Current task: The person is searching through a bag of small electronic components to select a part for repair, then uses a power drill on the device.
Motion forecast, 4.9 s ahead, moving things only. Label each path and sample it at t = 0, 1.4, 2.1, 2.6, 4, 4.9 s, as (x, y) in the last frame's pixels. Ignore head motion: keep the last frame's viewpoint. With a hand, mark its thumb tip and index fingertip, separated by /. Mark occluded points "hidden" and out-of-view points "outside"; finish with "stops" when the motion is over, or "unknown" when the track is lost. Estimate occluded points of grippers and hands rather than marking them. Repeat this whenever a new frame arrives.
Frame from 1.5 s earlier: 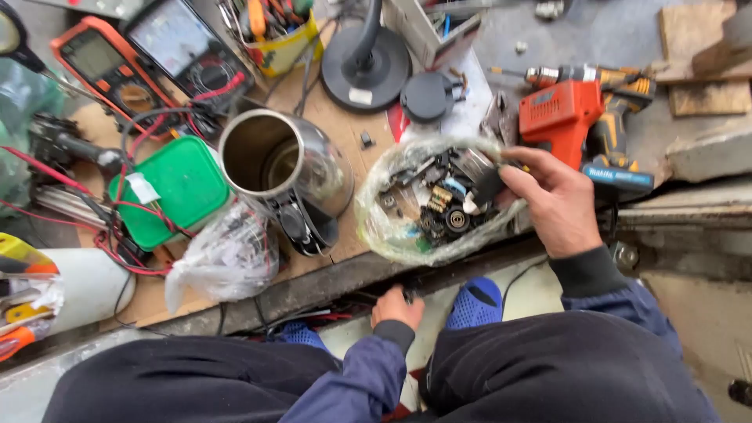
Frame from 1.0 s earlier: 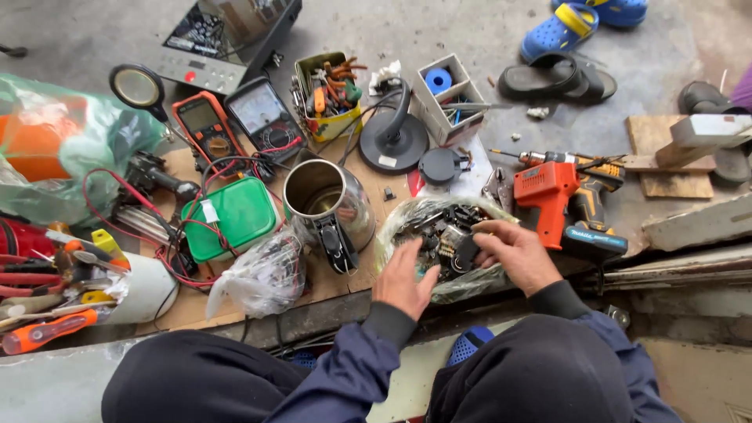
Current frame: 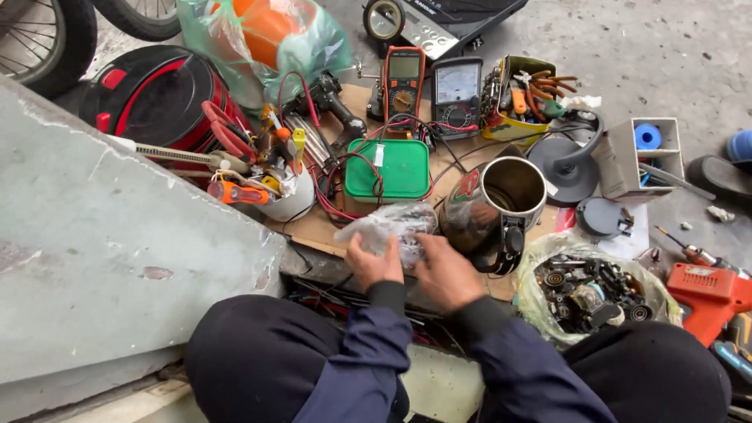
clear plastic bag of small wired components: (394, 231) (456, 262) (452, 265) (440, 269) (453, 272) (467, 275)
left hand: (392, 239)/(359, 236) (457, 272)/(449, 263) (458, 277)/(449, 270) (424, 252)/(421, 254) (412, 264)/(422, 235) (439, 246)/(435, 255)
right hand: (419, 261)/(416, 236) (491, 276)/(491, 259) (471, 279)/(473, 268) (468, 280)/(466, 272) (516, 273)/(518, 273) (549, 275)/(533, 272)

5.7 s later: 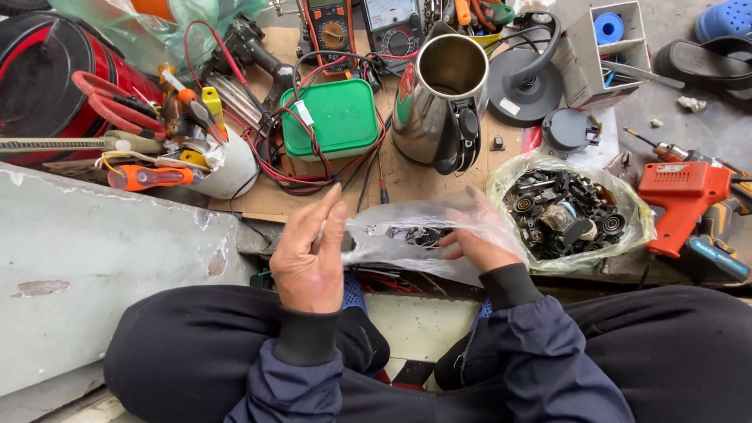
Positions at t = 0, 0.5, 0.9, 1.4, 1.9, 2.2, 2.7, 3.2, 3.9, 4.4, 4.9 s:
clear plastic bag of small wired components: (417, 237) (430, 226) (410, 225) (409, 224) (402, 228) (409, 226) stops
left hand: (341, 210)/(334, 189) (414, 232)/(417, 233) (381, 225)/(377, 207) (396, 237)/(394, 231) (395, 203)/(392, 203) (396, 215)/(386, 214) (408, 221)/(397, 234) (408, 222)/(421, 205) (413, 229)/(418, 212) (421, 235)/(411, 210) (419, 240)/(409, 207)
right hand: (447, 213)/(472, 187) (460, 201)/(458, 187) (456, 202)/(460, 179) (442, 202)/(437, 197) (427, 234)/(422, 225) (430, 246)/(428, 252) (441, 231)/(438, 231) (449, 230)/(440, 220) (452, 223)/(445, 216) (449, 219)/(437, 216) (424, 226)/(422, 218)

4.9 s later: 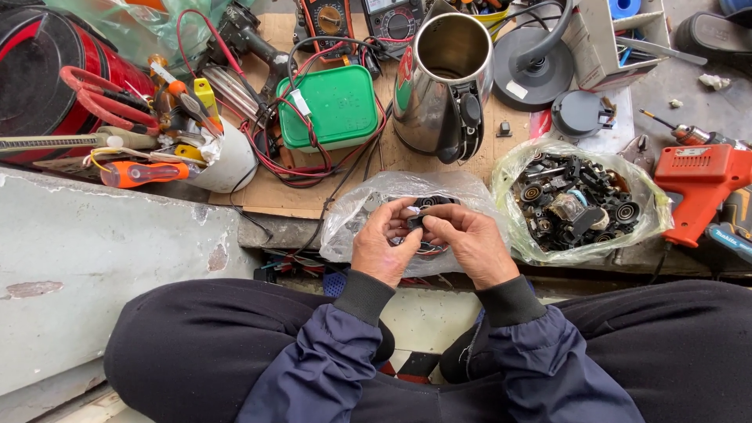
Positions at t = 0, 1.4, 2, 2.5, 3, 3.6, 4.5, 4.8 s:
clear plastic bag of small wired components: (409, 222) (416, 220) (422, 224) stops
small black switch button: (416, 221) (448, 211) (477, 218) hidden hidden hidden hidden hidden
left hand: (420, 232)/(410, 198) (372, 218)/(382, 209) (411, 226)/(407, 216) (405, 218)/(400, 219) (394, 213)/(386, 206) (434, 206)/(423, 205) (404, 197)/(403, 185) (409, 209)/(407, 199)
right hand: (425, 218)/(424, 210) (459, 205)/(463, 200) (468, 196)/(465, 197) (470, 196)/(466, 194) (472, 189)/(472, 171) (492, 228)/(482, 212) (476, 235)/(480, 237) (477, 236)/(480, 239)

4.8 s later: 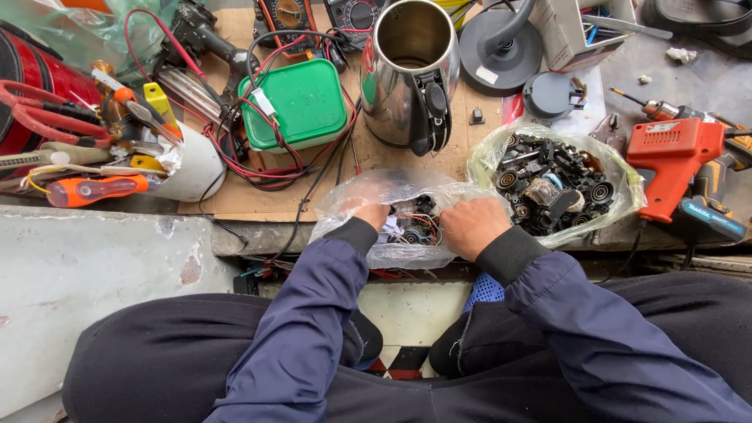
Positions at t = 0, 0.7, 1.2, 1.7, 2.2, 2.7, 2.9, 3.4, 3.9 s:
clear plastic bag of small wired components: (399, 219) (398, 227) (400, 228) (391, 232) (383, 230) (387, 233) (386, 234) (388, 232) (388, 226)
left hand: (387, 204)/(385, 194) (436, 280)/(415, 272) (424, 293)/(411, 282) (369, 291)/(364, 292) (346, 280)/(346, 280) (353, 295)/(363, 281) (348, 293)/(355, 285) (343, 292)/(355, 291) (356, 286)/(363, 281)
right hand: (451, 228)/(456, 230) (440, 226)/(432, 217) (435, 209)/(427, 198) (417, 219)/(423, 214) (393, 238)/(414, 235) (387, 225)/(394, 223) (377, 255)/(376, 242) (416, 195)/(428, 201) (409, 194)/(419, 196)

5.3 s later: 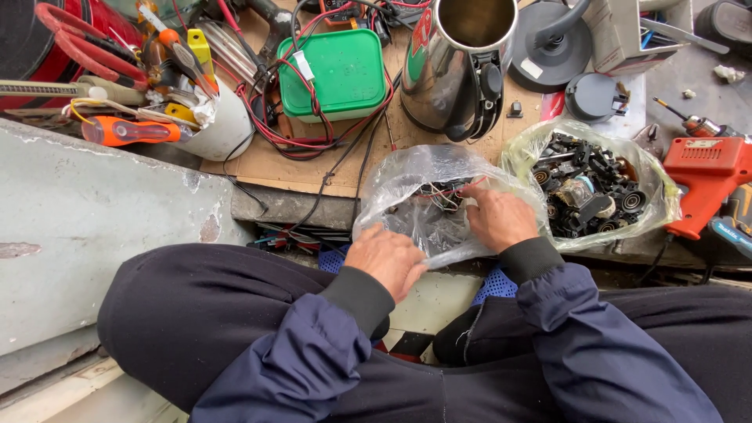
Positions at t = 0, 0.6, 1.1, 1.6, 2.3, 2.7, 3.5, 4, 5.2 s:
clear plastic bag of small wired components: (437, 204) (416, 187) (411, 182) (404, 184) (416, 179) stops
small black switch button: hidden hidden hidden hidden (555, 18) outside outside outside hidden
left hand: (424, 268)/(417, 263) (374, 185)/(369, 161) (385, 171)/(369, 173) (376, 160)/(361, 167) (560, 51)/outside outside outside outside (400, 153)/(412, 219)
right hand: (470, 207)/(464, 194) (459, 194)/(466, 172) (452, 198)/(454, 185) (449, 173)/(442, 144) outside outside outside outside (521, 106)/(511, 115)

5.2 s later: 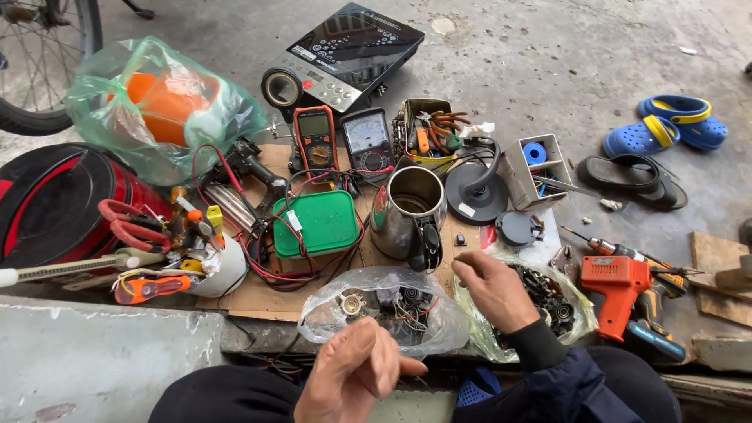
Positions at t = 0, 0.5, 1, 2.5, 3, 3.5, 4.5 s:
small black switch button: hidden hidden hidden (439, 332) (420, 357) hidden hidden
small black switch button: (461, 240) (461, 240) (458, 234) (454, 327) (451, 330) (451, 282) (449, 204)
right hand: (455, 263)/(451, 265) (436, 276)/(435, 275) (455, 235)/(467, 238) (456, 345)/(460, 327) (456, 342)/(458, 329) (461, 219)/(454, 210) (456, 204)/(450, 203)

